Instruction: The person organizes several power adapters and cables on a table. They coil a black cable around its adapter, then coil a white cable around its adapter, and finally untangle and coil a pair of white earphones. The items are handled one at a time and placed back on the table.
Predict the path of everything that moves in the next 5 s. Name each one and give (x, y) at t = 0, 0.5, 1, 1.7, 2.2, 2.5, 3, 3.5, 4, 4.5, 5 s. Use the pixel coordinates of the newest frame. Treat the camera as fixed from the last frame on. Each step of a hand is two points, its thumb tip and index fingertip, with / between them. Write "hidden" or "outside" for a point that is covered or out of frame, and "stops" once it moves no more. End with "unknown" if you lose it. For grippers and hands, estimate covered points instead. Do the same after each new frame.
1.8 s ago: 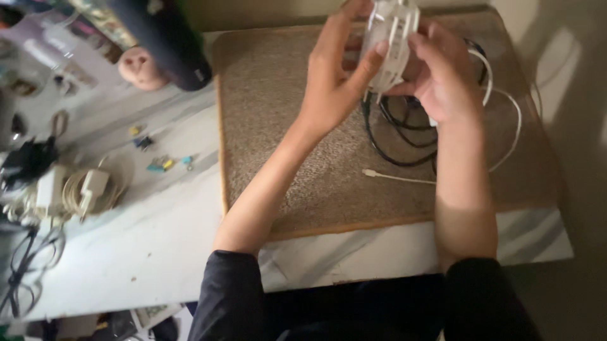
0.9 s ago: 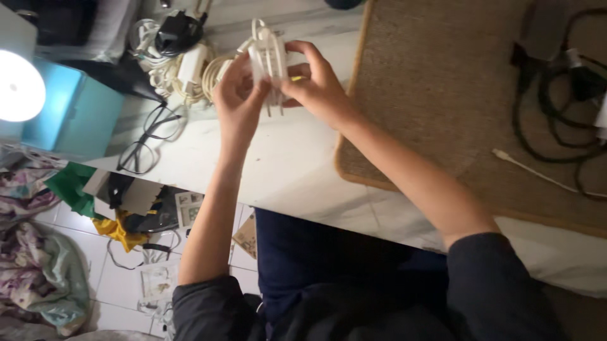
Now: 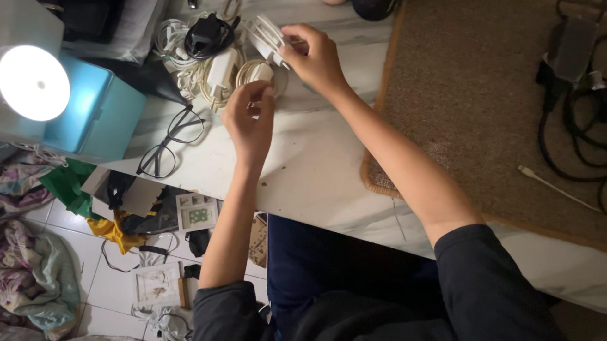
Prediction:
white wired earphones: (187, 74) (187, 74) (188, 64) (182, 56) (178, 45) (196, 33) (469, 92) (497, 101) (520, 105) (517, 112) (485, 110)
left hand: (268, 88)/(267, 83) (204, 78)/(185, 59) (191, 80)/(184, 67) (193, 72)/(189, 61) (165, 61)/(172, 59) (186, 38)/(182, 30) (469, 87)/(479, 73) (509, 102)/(519, 86) (498, 95)/(506, 90) (488, 105)/(493, 103) (493, 89)/(484, 112)
right hand: (282, 48)/(284, 31) (294, 73)/(292, 55) (319, 86)/(318, 77) (338, 95)/(334, 86) (369, 92)/(366, 86) (388, 94)/(384, 90) (494, 87)/(484, 88) (525, 100)/(522, 95) (558, 104)/(571, 90) (580, 98)/(578, 101) (588, 103)/(583, 94)

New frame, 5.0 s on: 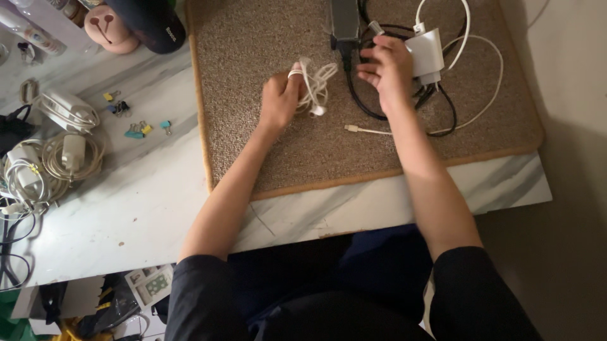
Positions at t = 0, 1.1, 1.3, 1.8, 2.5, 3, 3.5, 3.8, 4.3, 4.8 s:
white wired earphones: (314, 85) (301, 74) (310, 75) (393, 66) (348, 62) (369, 44) (363, 45) (361, 48) (316, 42) (322, 48)
left hand: (300, 68)/(309, 88) (270, 48)/(296, 50) (283, 54)/(290, 36) (305, 73)/(308, 77) (327, 66)/(331, 59) (262, 36)/(262, 34) (256, 41)/(245, 13) (259, 46)/(241, 11) (323, 78)/(320, 68) (327, 66)/(319, 67)
right hand: (377, 47)/(371, 41) (313, 89)/(313, 78) (331, 70)/(331, 73) (422, 22)/(415, 32) (393, 7)/(393, 23) outside/(434, 7) outside (438, 2)/outside (359, 57)/(359, 35) (384, 31)/(381, 41)

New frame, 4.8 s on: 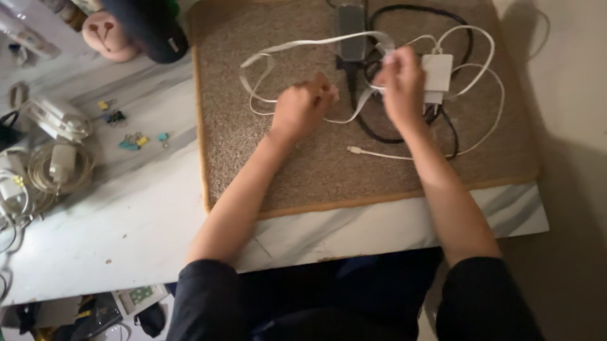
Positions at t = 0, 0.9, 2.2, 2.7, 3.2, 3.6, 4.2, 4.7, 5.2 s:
white wired earphones: (327, 71) (349, 82) (327, 60) (319, 44) (335, 104) (308, 119) (322, 121) (327, 123) (332, 115)
left hand: (332, 89)/(324, 89) (341, 106)/(335, 76) (278, 19)/(287, 23) (255, 24)/(260, 25) (330, 72)/(325, 46) (356, 87)/(355, 67) (341, 88)/(341, 81) (340, 92)/(344, 87) (342, 101)/(343, 105)
right hand: (389, 58)/(385, 67) (416, 65)/(412, 56) (374, 78)/(371, 91) (476, 27)/(463, 40) (420, 41)/(415, 48) (396, 66)/(390, 72) (354, 89)/(352, 84) (355, 95)/(350, 89) (395, 67)/(391, 69)

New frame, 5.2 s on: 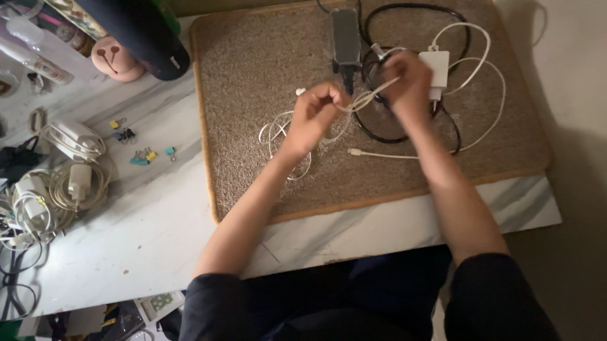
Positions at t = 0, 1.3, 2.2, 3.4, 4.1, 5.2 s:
white wired earphones: (327, 118) (347, 89) (338, 104) (311, 99) (319, 85) (293, 67)
left hand: (336, 104)/(337, 109) (124, 34)/(108, 16) (342, 85)/(343, 44) (163, 28)/(155, 6) (242, 47)/(235, 22) (220, 28)/(231, 53)
right hand: (387, 67)/(383, 69) (384, 82)/(382, 81) (368, 81)/(366, 89) (391, 60)/(389, 71) (419, 40)/(419, 35) (438, 33)/(432, 45)

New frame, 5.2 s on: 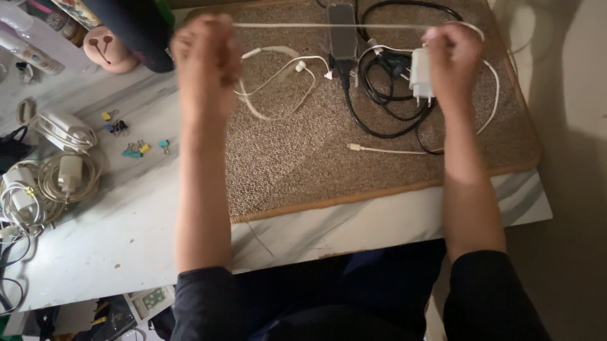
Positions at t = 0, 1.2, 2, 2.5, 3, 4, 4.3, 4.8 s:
white wired earphones: (289, 62) (296, 68) (275, 69) (280, 87) (277, 87) (266, 85) (265, 88) (268, 83)
left hand: (216, 20)/(227, 46) (286, 45)/(298, 49) (293, 84)/(304, 75) (344, 94)/(341, 85) (339, 93)/(339, 91) (324, 64)/(332, 55) (325, 71)/(328, 63) (331, 81)/(333, 73)
right hand: (433, 29)/(428, 42) (375, 68)/(373, 75) (388, 60)/(382, 55) (355, 79)/(350, 70) (345, 83)/(332, 70) (331, 92)/(328, 101) (330, 96)/(327, 104) (337, 92)/(335, 97)

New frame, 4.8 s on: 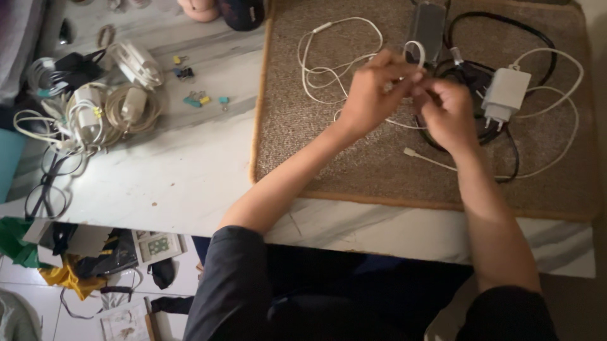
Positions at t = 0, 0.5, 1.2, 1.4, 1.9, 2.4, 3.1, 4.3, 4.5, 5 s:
left hand: (414, 78)/(418, 70) (410, 77)/(412, 74) (413, 112)/(400, 121) (417, 119)/(405, 128) (413, 82)/(416, 94) (409, 72)/(413, 74) (416, 102)/(415, 115) (389, 70)/(391, 78) (401, 84)/(396, 96) (413, 105)/(407, 115)
right hand: (414, 91)/(408, 96) (403, 102)/(399, 104) (428, 107)/(430, 110) (430, 108)/(430, 111) (422, 85)/(417, 101) (389, 106)/(386, 119) (450, 79)/(440, 95) (405, 95)/(397, 109) (430, 80)/(422, 95) (435, 80)/(427, 92)

